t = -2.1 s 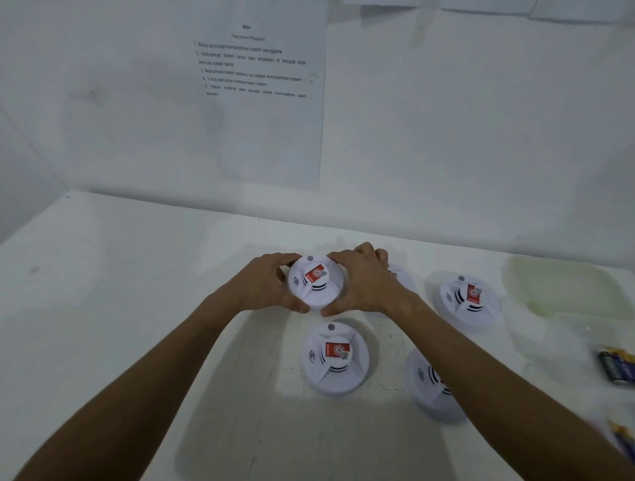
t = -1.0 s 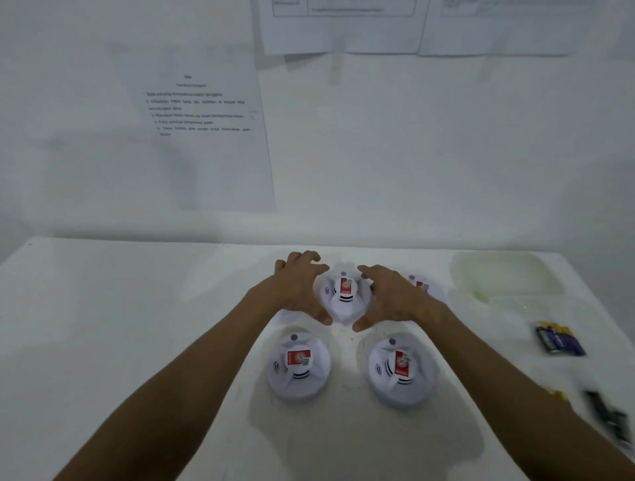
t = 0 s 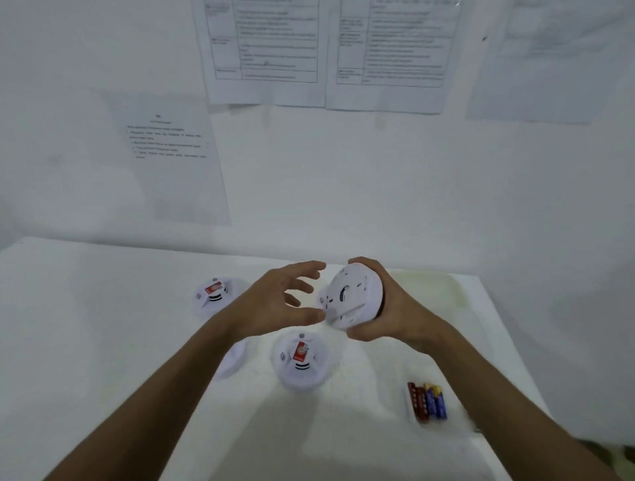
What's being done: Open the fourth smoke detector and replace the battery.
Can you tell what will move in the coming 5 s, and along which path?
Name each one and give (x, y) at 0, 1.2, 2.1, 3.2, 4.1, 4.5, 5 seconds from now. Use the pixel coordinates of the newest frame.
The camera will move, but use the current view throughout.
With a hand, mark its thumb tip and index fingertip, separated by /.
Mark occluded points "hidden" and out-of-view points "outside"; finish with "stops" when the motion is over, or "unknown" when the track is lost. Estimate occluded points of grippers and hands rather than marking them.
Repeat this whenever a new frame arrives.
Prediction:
white round smoke detector: (353, 296) (381, 339) (388, 351) (410, 347) (405, 372) (408, 366) (398, 367)
white plastic cover plate: (347, 295) (377, 334) (384, 345) (343, 392) (349, 426) stops
black and silver battery: hidden hidden hidden (388, 340) (380, 371) (380, 362) (373, 368)
dark blue and red battery: hidden hidden hidden (396, 340) (389, 368) (388, 361) (380, 366)
left hand: (326, 315)/(328, 264) (369, 362)/(361, 308) (373, 375)/(373, 322) (346, 424)/(320, 402) (367, 373)/(363, 346) (381, 383)/(383, 342) (375, 389)/(376, 345)
right hand: (352, 336)/(347, 269) (367, 379)/(375, 304) (384, 403)/(380, 314) (407, 397)/(402, 320) (401, 421)/(395, 336) (396, 411)/(396, 329) (392, 409)/(386, 332)

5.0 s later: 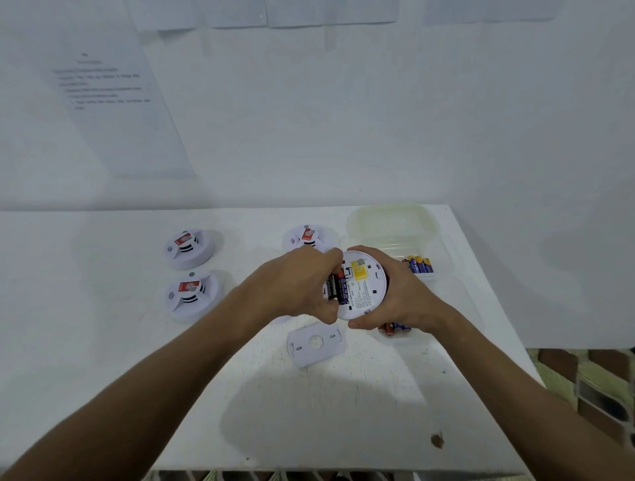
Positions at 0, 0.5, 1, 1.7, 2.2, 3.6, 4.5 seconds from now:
white round smoke detector: (355, 284) (378, 271) (464, 266) (499, 284) (486, 280) (494, 276) (500, 267)
black and silver battery: (332, 288) (356, 265) (419, 257) (420, 320) stops
dark blue and red battery: (341, 287) (365, 270) (454, 265) (488, 283) (473, 279) (419, 311) (419, 315)
left hand: (336, 306)/(336, 268) (360, 280)/(363, 269) (410, 259)/(408, 252) (417, 298)/(405, 294) (468, 288)/(472, 265) (432, 300)/(418, 291) (413, 265)/(401, 250)
right hand: (353, 322)/(346, 256) (368, 308)/(370, 246) (452, 307)/(460, 244) (495, 327)/(493, 262) (479, 321)/(478, 255) (487, 317)/(490, 253) (496, 304)/(493, 245)

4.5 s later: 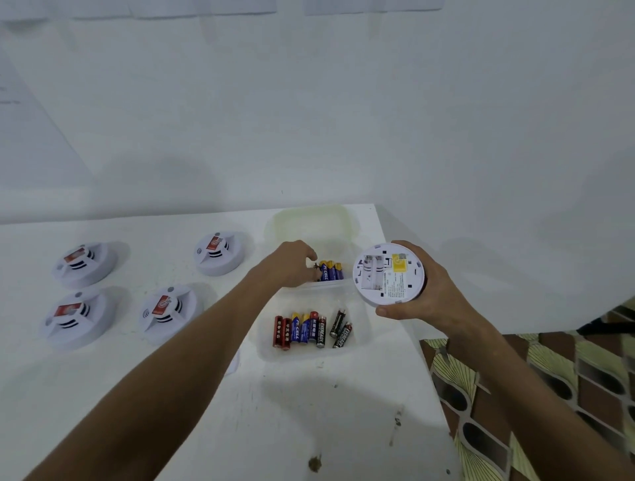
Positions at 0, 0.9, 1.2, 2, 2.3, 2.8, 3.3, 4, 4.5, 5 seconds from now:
white round smoke detector: (388, 274) (367, 268) (372, 272) (368, 272) (375, 265) (387, 267) (375, 265) (324, 285) (254, 312) (245, 304)
black Eveready battery: (317, 272) (344, 247) (353, 269) (346, 268) (354, 264) (367, 265) (355, 263) (301, 286) (232, 319) (223, 309)
blue and yellow battery: (324, 271) (324, 271) (324, 271) (324, 271) (324, 271) (327, 268) (337, 226) (311, 284) (240, 315) (231, 308)
left hand: (321, 271)/(314, 255) (350, 248)/(348, 234) (347, 272)/(351, 262) (348, 285)/(339, 249) (335, 246)/(336, 245) (333, 273)/(324, 256) (342, 227)/(336, 213) (310, 324)/(312, 260) (242, 351)/(245, 295) (196, 380)/(184, 337)
right hand: (379, 314)/(385, 250) (360, 308)/(363, 245) (361, 310)/(366, 249) (361, 311)/(363, 249) (367, 304)/(372, 243) (378, 302)/(384, 244) (367, 300)/(372, 242) (322, 333)/(317, 259) (258, 359)/(248, 281) (249, 351)/(235, 278)

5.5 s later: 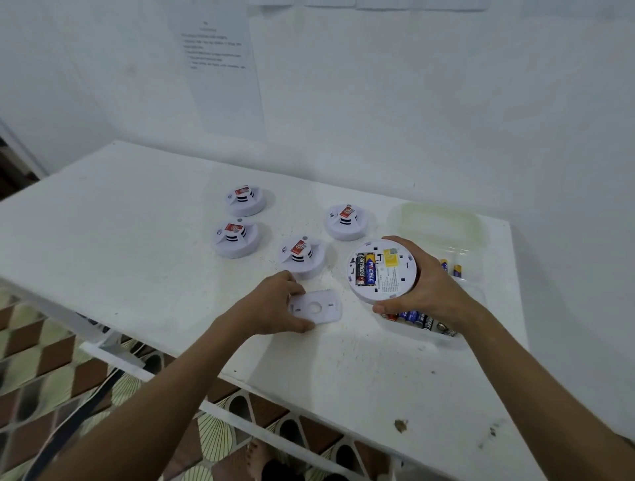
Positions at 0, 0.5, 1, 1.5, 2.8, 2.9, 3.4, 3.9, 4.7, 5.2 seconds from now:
white round smoke detector: (382, 270) (347, 273) (323, 252) (319, 249) (327, 236) (319, 236) (306, 230) (267, 221) (262, 211) (268, 208)
white plastic cover plate: (316, 307) (337, 266) (327, 251) (326, 251) (334, 238) (328, 239) hidden hidden hidden hidden
left hand: (314, 325)/(303, 299) (333, 292)/(324, 249) (318, 270)/(317, 227) (308, 268)/(316, 225) (302, 255)/(308, 210) (296, 253)/(304, 212) (278, 253)/(289, 202) (254, 248)/(271, 199) (247, 232)/(269, 189) (249, 224)/(272, 185)
right hand: (375, 311)/(378, 248) (348, 319)/(341, 249) (317, 296)/(321, 228) (313, 284)/(316, 222) (318, 274)/(328, 213) (309, 274)/(324, 211) (298, 264)/(307, 209) (263, 252)/(275, 202) (256, 242)/(272, 190) (261, 236)/(281, 190)

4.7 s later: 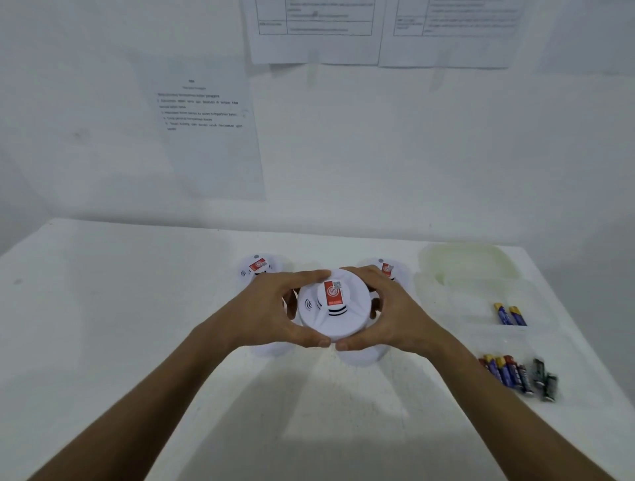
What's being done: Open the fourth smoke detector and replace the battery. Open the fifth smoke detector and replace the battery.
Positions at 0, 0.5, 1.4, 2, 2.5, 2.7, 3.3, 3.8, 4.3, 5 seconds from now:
white round smoke detector: (334, 303) (338, 297) (336, 286) (334, 284) (335, 280) (335, 280) (336, 280) (330, 270) (325, 267) (325, 274)
left hand: (329, 336)/(330, 273) (331, 327)/(333, 267) (330, 314)/(334, 263) (328, 312)/(330, 259) (331, 309)/(333, 257) (331, 307)/(332, 256) (330, 307)/(330, 254) (324, 295)/(324, 248) (319, 287)/(316, 257) (348, 281)/(346, 239)
right hand: (337, 345)/(338, 274) (340, 335)/(340, 269) (338, 325)/(339, 258) (337, 322)/(335, 256) (338, 317)/(339, 252) (339, 317)/(339, 252) (339, 316)/(340, 252) (330, 303)/(335, 246) (324, 292)/(332, 254) (361, 291)/(375, 240)

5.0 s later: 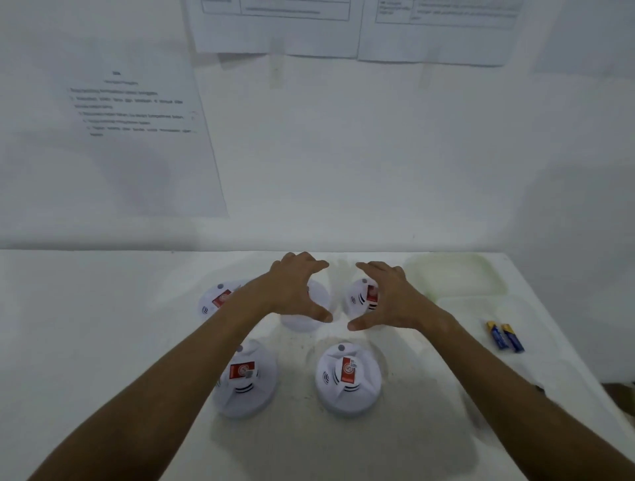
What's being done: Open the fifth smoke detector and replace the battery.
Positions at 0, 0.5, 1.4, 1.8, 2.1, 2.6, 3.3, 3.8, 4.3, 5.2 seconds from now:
white round smoke detector: (367, 300) (374, 302) (549, 331) (555, 365) (564, 380) (556, 374) (527, 369) (550, 403) (533, 409) (538, 397)
white plastic cover plate: hidden hidden (526, 327) (543, 356) (552, 372) (545, 365) (515, 371) (450, 464) (460, 470) (460, 470)
left hand: (333, 317)/(326, 262) (365, 333)/(347, 300) (493, 360)/(477, 277) (523, 406)/(488, 304) (543, 425)/(511, 325) (530, 400)/(500, 341) (497, 406)/(457, 359) outside/(410, 454) (496, 418)/(479, 374) (496, 416)/(485, 361)
right hand: (348, 326)/(359, 262) (376, 333)/(384, 298) (526, 376)/(506, 286) (538, 410)/(512, 310) (531, 430)/(506, 320) (513, 409)/(500, 316) (507, 413)/(495, 324) (541, 454)/(507, 353) (524, 461)/(498, 358) (518, 435)/(496, 347)

